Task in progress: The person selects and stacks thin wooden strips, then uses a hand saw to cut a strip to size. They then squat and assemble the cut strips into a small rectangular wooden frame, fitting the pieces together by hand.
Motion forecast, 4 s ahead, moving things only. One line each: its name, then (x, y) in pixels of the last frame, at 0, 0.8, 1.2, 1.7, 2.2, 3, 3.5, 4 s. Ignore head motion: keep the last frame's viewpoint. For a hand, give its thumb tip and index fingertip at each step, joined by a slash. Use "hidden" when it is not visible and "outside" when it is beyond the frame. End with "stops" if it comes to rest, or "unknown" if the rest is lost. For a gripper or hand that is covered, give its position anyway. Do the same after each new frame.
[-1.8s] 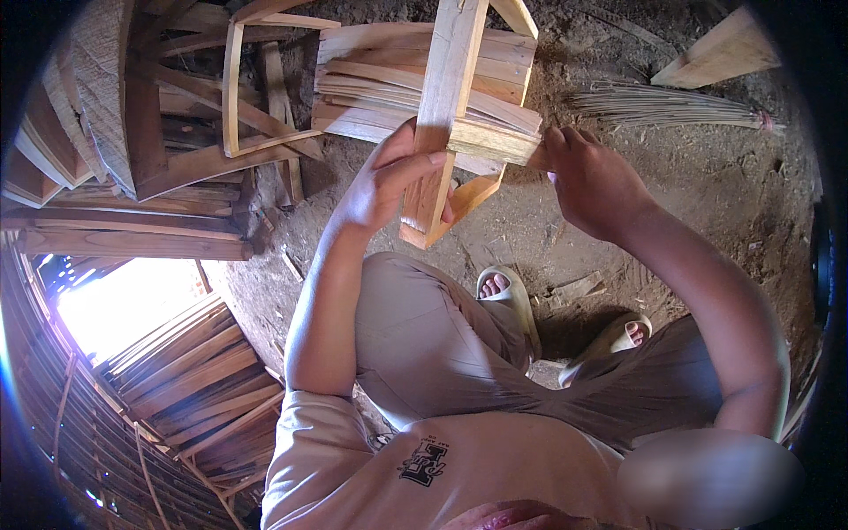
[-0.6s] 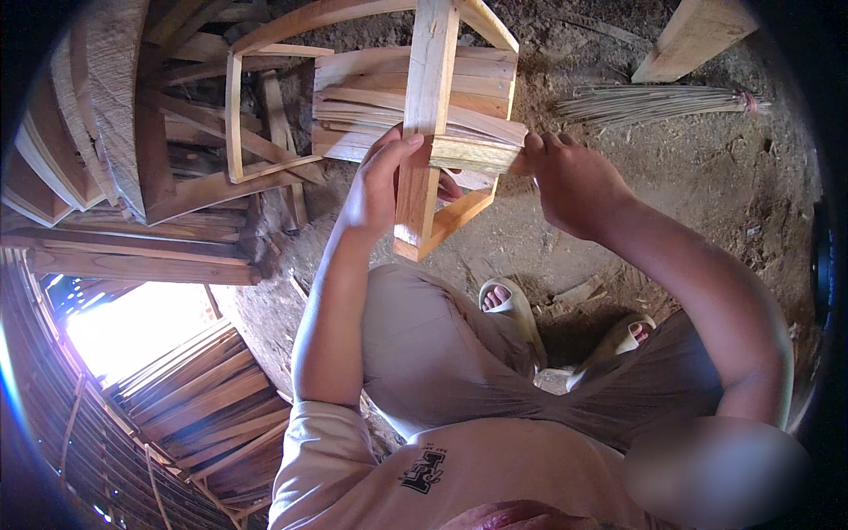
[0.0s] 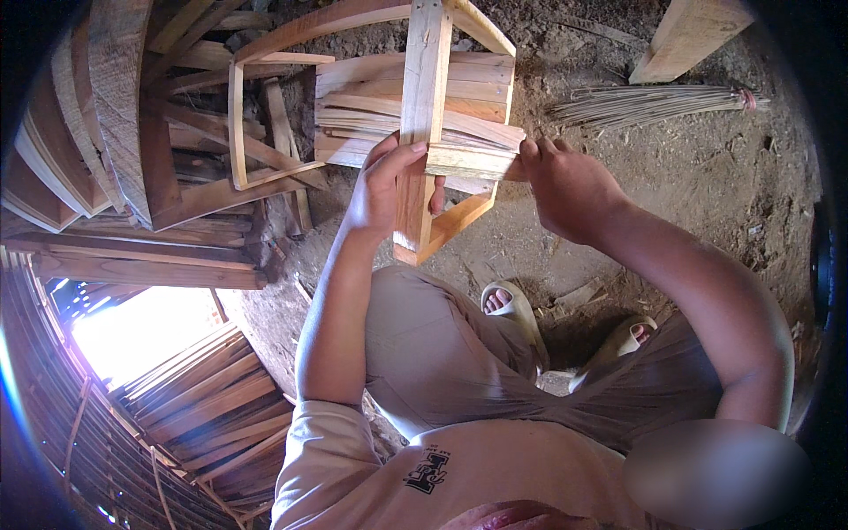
short flat wooden strip: (476, 162) (470, 125) (469, 136) (468, 137) (467, 141) (466, 144) (465, 107) (467, 110)
left hand: (415, 142)/(442, 151) (420, 141)/(438, 156) (417, 144)/(439, 157) (413, 144)/(436, 154) (402, 118)/(436, 123) (403, 120)/(437, 133) (410, 117)/(441, 136) (410, 117)/(441, 134)
right hand: (550, 184)/(536, 154) (545, 145)/(534, 122) (545, 157)/(531, 132) (545, 159)/(531, 132) (544, 161)/(533, 137) (539, 159)/(524, 137) (542, 127)/(533, 101) (547, 126)/(533, 103)

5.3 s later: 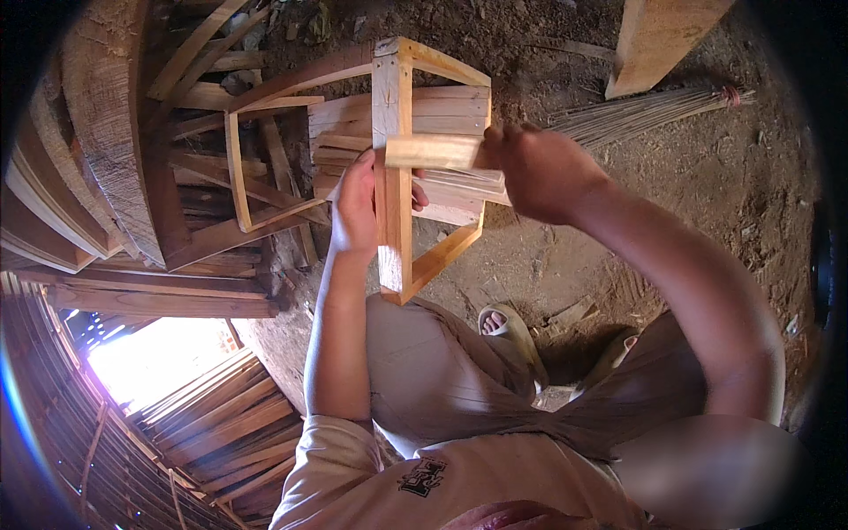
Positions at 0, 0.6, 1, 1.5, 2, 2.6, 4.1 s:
short flat wooden strip: (441, 151) (454, 108) (449, 123) (448, 131) (451, 161) (450, 164) (454, 144)
small rectangular wooden frame: (379, 154) (379, 151) (378, 148) (379, 152) (385, 170) stops
left hand: (368, 153)/(408, 156) (392, 142)/(403, 153) (396, 143)/(404, 156) (394, 149)/(402, 157) (399, 177)/(404, 185) (372, 157)/(412, 161) (397, 156)/(405, 163)
right hand: (520, 161)/(507, 141) (533, 124)/(519, 100) (527, 134)/(510, 106) (521, 147)/(509, 123) (526, 170)/(510, 162) (527, 179)/(519, 164) (532, 161)/(521, 136)

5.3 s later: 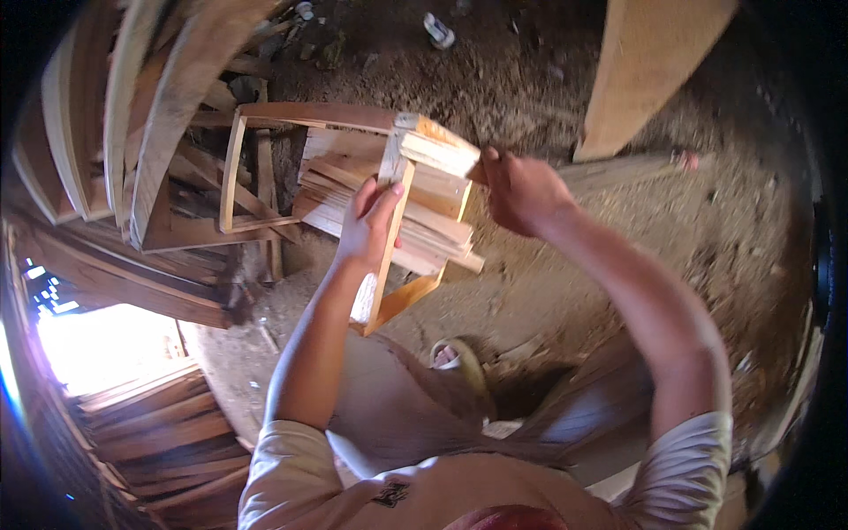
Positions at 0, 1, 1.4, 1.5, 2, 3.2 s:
short flat wooden strip: (444, 155) (665, 214) (689, 238) (687, 239) (682, 235) (707, 239)
small rectangular wooden frame: (364, 199) (334, 185) (333, 187) (330, 188) (335, 187) (319, 188)
left hand: (399, 185)/(400, 192) (435, 169)/(438, 175) (430, 167)/(434, 174) (427, 167)/(432, 175) (425, 162)/(426, 167) (435, 138)/(432, 148)
right hand: (497, 177)/(496, 164) (695, 270)/(701, 232) (691, 292)/(702, 285) (689, 288)/(703, 283) (683, 284)/(695, 276) (704, 280)/(719, 276)

